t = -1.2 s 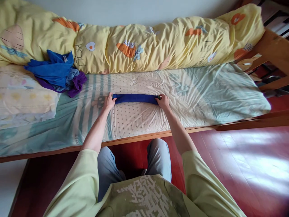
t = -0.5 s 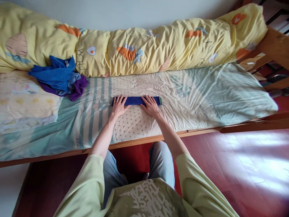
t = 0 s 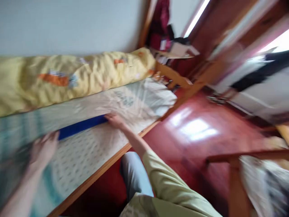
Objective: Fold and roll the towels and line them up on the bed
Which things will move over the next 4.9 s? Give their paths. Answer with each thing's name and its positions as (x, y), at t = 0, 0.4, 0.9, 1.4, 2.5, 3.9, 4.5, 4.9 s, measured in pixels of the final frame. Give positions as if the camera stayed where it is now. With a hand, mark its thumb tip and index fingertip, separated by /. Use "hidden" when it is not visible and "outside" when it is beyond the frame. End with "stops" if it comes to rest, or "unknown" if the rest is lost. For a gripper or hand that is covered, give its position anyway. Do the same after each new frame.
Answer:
rolled dark blue towel: (84, 125) (87, 131) (121, 121) (128, 108) (130, 108) (125, 115) stops
blue towel with a white tag: outside outside outside outside outside outside outside (6, 158)
right hand: (111, 120)/(106, 116) (116, 124)/(109, 123) (138, 125)/(133, 123) (137, 127)/(133, 125) (135, 129)/(131, 125) (77, 169)/(73, 161) (78, 169)/(72, 160) (78, 171)/(74, 161)

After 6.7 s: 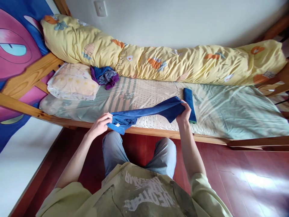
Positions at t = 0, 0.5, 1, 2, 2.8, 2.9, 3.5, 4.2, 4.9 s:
blue towel with a white tag: (147, 112) (144, 115) (144, 113) (143, 109) (144, 120) (145, 118) (146, 110) (143, 107) (140, 107)
left hand: (107, 123)/(110, 125) (107, 111)/(106, 111) (116, 94)/(119, 91) (101, 101)/(103, 97) (102, 98)/(100, 102) (102, 97)/(100, 102) (85, 91)/(85, 89) (97, 81)/(96, 83) (136, 102)/(137, 98)

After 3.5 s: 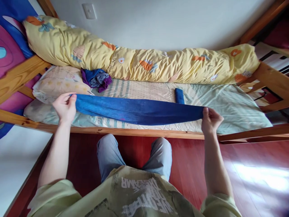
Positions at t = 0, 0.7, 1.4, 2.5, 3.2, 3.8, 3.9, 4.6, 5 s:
blue towel with a white tag: (139, 112) (137, 108) (135, 109) (134, 106) (134, 107) (137, 107) (137, 107) (136, 105) (134, 104)
left hand: (75, 95)/(75, 93) (89, 85)/(88, 87) (130, 104)/(131, 100) (114, 90)/(114, 87) (113, 95)/(111, 91) (130, 106)/(130, 101) (129, 109)/(128, 104) (106, 110)/(100, 106) (97, 113)/(91, 109)
right hand: (205, 108)/(201, 110) (186, 93)/(187, 94) (130, 106)/(130, 101) (156, 94)/(157, 90) (152, 97)/(154, 94) (130, 107)/(131, 101) (130, 108)/(130, 103) (159, 111)/(162, 106) (168, 114)/(171, 110)

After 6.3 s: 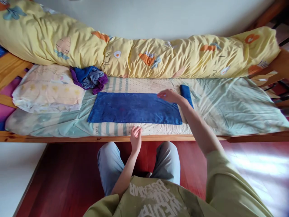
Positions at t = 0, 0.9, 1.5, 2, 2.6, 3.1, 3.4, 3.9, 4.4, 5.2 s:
blue towel with a white tag: (136, 108) (136, 108) (136, 106) (139, 69) (155, 75) (148, 57) (145, 95) (143, 117) stops
left hand: (141, 131)/(137, 127) (140, 119)/(135, 121) (117, 111)/(114, 108) unknown
right hand: (163, 101)/(159, 101) (137, 96)/(136, 94) (145, 80)/(145, 77) (186, 31)/(194, 19) (198, 48)/(206, 39) (184, 37)/(189, 34) (174, 109)/(171, 109) (166, 139)/(161, 139) (161, 108)/(160, 109) (155, 98)/(157, 99)

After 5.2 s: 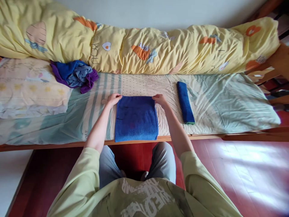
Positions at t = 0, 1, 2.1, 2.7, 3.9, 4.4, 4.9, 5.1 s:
left hand: (122, 97)/(121, 97) (120, 117)/(117, 116) (119, 141)/(116, 138) (118, 142)/(115, 139) (121, 99)/(120, 99) stops
right hand: (150, 97)/(153, 99) (153, 113)/(156, 115) (157, 136)/(158, 135) (155, 143)/(158, 145) (152, 101)/(154, 99) (153, 100)/(154, 101) stops

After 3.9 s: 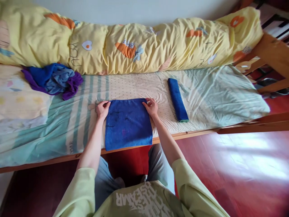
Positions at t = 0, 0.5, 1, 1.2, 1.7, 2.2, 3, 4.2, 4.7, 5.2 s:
blue towel with a white tag: (128, 122) (127, 122) (128, 122) (128, 122) (128, 121) (129, 120) (129, 118) (128, 107) (126, 107) (126, 108)
left hand: (109, 102)/(108, 101) (109, 101)/(108, 101) (109, 101)/(108, 100) (109, 101)/(108, 101) (109, 101)/(108, 100) (111, 101)/(109, 101) (108, 96)/(105, 94) (115, 94)/(112, 89) (110, 136)/(113, 128) (107, 132)/(112, 127)
right hand: (143, 101)/(145, 99) (144, 100)/(145, 101) (143, 100)/(145, 102) (142, 100)/(145, 103) (144, 99)/(145, 101) (144, 98)/(146, 99) (145, 94)/(148, 96) (136, 90)/(139, 85) (146, 128)/(141, 120) (149, 126)/(143, 123)

